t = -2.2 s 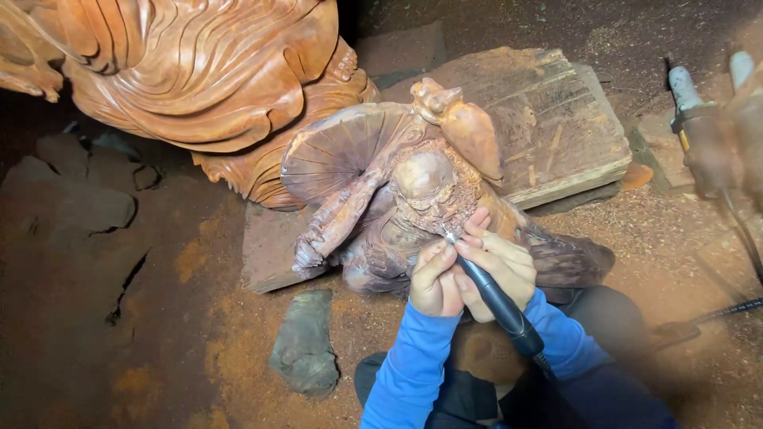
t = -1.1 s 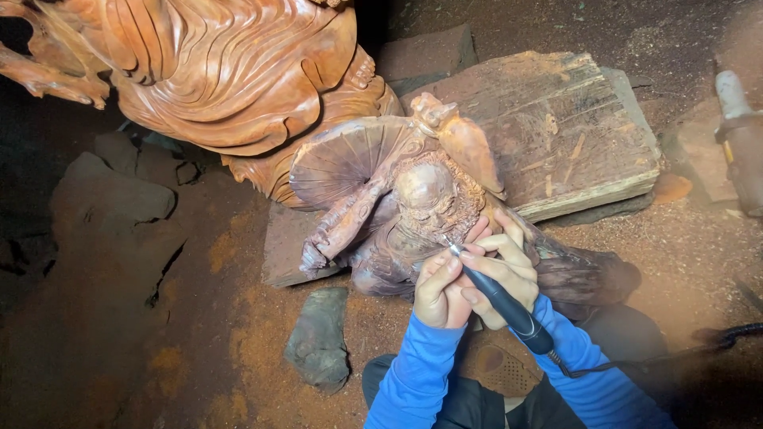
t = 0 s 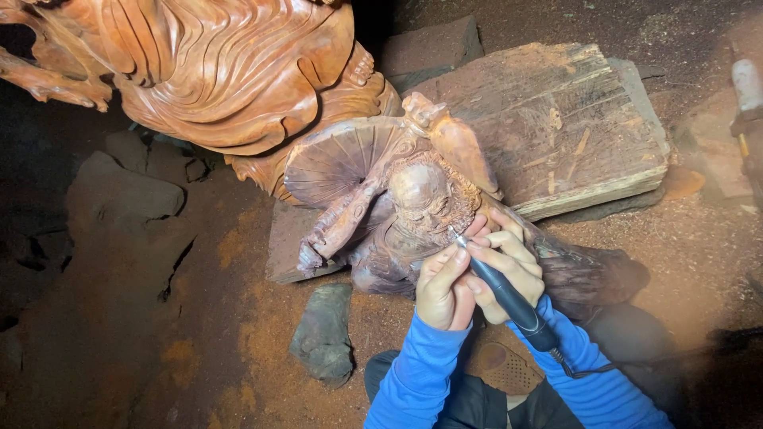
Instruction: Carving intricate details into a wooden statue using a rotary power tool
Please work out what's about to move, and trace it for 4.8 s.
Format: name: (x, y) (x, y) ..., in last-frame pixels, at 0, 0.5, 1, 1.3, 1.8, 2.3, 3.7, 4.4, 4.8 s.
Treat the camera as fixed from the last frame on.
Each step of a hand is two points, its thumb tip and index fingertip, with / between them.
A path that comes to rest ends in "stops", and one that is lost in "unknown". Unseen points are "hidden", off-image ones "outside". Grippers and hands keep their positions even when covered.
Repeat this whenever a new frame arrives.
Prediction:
dark handheld rotary carving tool: (510, 298) (511, 301) (509, 302) (499, 306) (497, 302) (497, 303) (469, 310) (479, 303) (480, 304)
left hand: (466, 252)/(483, 241) (467, 251)/(484, 240) (467, 252)/(485, 241) (457, 262)/(477, 251) (455, 259)/(477, 247) (460, 254)/(479, 241) (442, 254)/(459, 241) (453, 251)/(470, 235) (455, 249)/(471, 234)
right hand: (469, 280)/(470, 248) (469, 279)/(469, 248) (468, 280)/(468, 250) (458, 292)/(459, 260) (455, 289)/(458, 259) (460, 285)/(465, 254) (438, 293)/(445, 266) (449, 281)/(459, 255) (450, 279)/(460, 252)

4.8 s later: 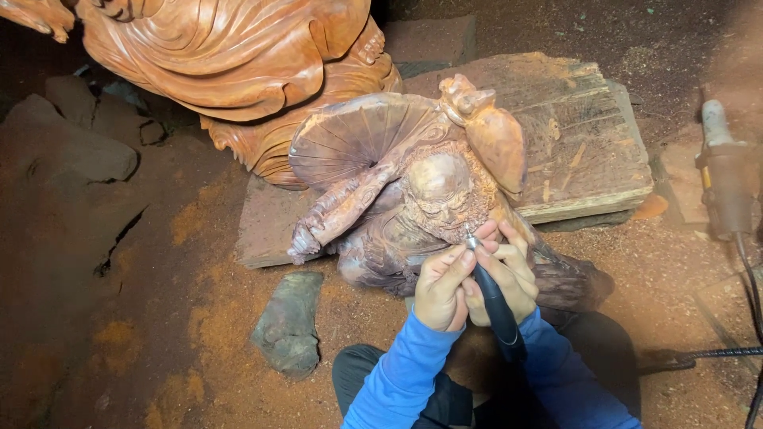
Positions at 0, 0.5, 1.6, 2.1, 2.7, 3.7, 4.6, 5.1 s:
dark handheld rotary carving tool: (497, 305) (504, 301) (588, 217) (577, 216) (574, 215) (542, 311) (435, 312) (406, 302)
left hand: (478, 246)/(495, 231) (477, 248)/(492, 235) (508, 223)/(514, 202) (494, 217)/(516, 218) (494, 215)/(513, 219) (470, 260)/(494, 245) (400, 240)/(405, 237) (376, 225)/(375, 237)
right hand: (463, 276)/(477, 249) (465, 276)/(476, 247) (571, 221)/(540, 202) (537, 217)/(512, 207) (538, 214)/(515, 206) (477, 304)/(472, 273) (396, 275)/(398, 252) (387, 261)/(394, 240)

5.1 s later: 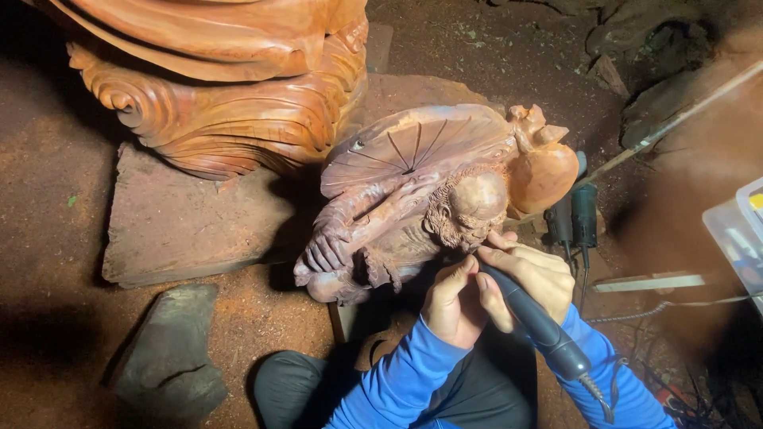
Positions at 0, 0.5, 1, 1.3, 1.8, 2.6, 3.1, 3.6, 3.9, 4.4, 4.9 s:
dark handheld rotary carving tool: (533, 318) (547, 302) (547, 302) (542, 308) (532, 320) (534, 323) (536, 323) (532, 323) (536, 328) (531, 333) (584, 330)
left hand: (482, 240)/(495, 253) (484, 237)/(493, 259) (483, 242)/(494, 254) (484, 239)/(493, 257) (480, 250)/(498, 249) (483, 248)/(513, 243) (483, 250)/(513, 239) (482, 249)/(510, 237) (484, 248)/(510, 242) (481, 265)/(510, 244) (520, 266)/(535, 242)
right hand: (479, 277)/(477, 254) (492, 265)/(486, 248) (492, 263)/(488, 249) (488, 268)/(486, 251) (482, 274)/(480, 253) (483, 274)/(479, 254) (486, 274)/(482, 254) (480, 274)/(479, 255) (483, 275)/(480, 254) (494, 284)/(496, 263) (546, 283)/(536, 263)

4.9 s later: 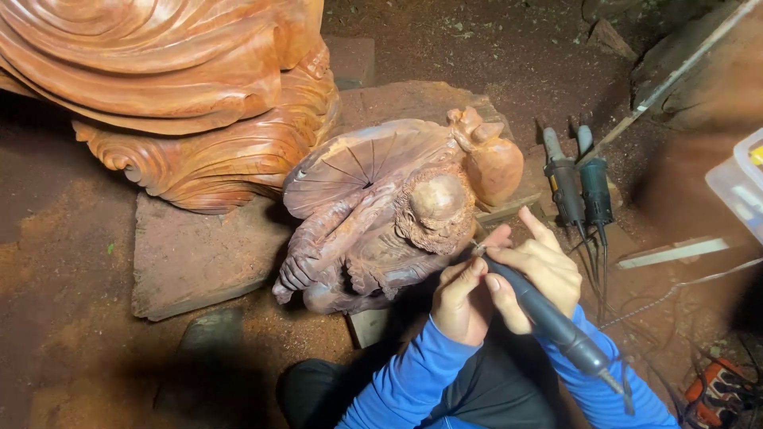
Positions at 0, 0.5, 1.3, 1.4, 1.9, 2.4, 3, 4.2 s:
dark handheld rotary carving tool: (545, 313) (563, 249) (558, 232) (558, 232) (558, 234) (555, 258) (529, 276) (519, 285)
left hand: (483, 258)/(500, 232) (498, 230)/(503, 225) (488, 225)/(495, 217) (488, 225)/(494, 216) (490, 226)/(496, 221) (483, 228)/(499, 233) (464, 221)/(479, 237) (463, 228)/(473, 231)
right hand: (493, 274)/(488, 254) (506, 237)/(492, 226) (497, 225)/(486, 219) (497, 224)/(486, 218) (497, 225)/(488, 219) (489, 237)/(486, 227) (470, 243)/(471, 235) (459, 250)/(463, 237)

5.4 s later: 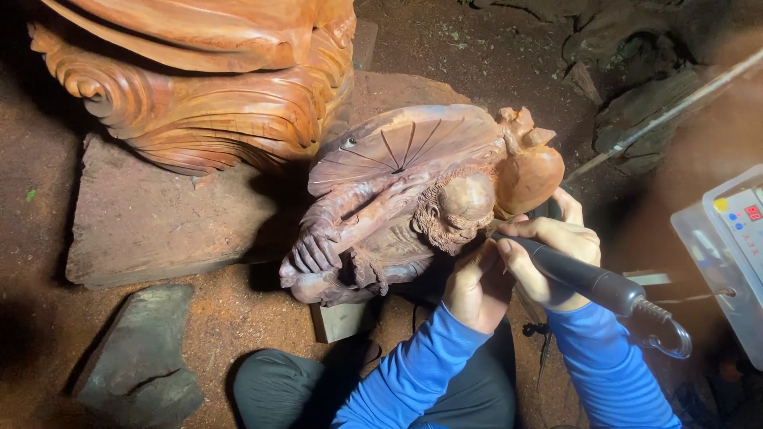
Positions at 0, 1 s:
dark handheld rotary carving tool: (570, 271) (596, 252)
left hand: (498, 229)/(513, 229) (511, 237)/(528, 235)
right hand: (502, 241)/(501, 233) (528, 239)/(523, 225)

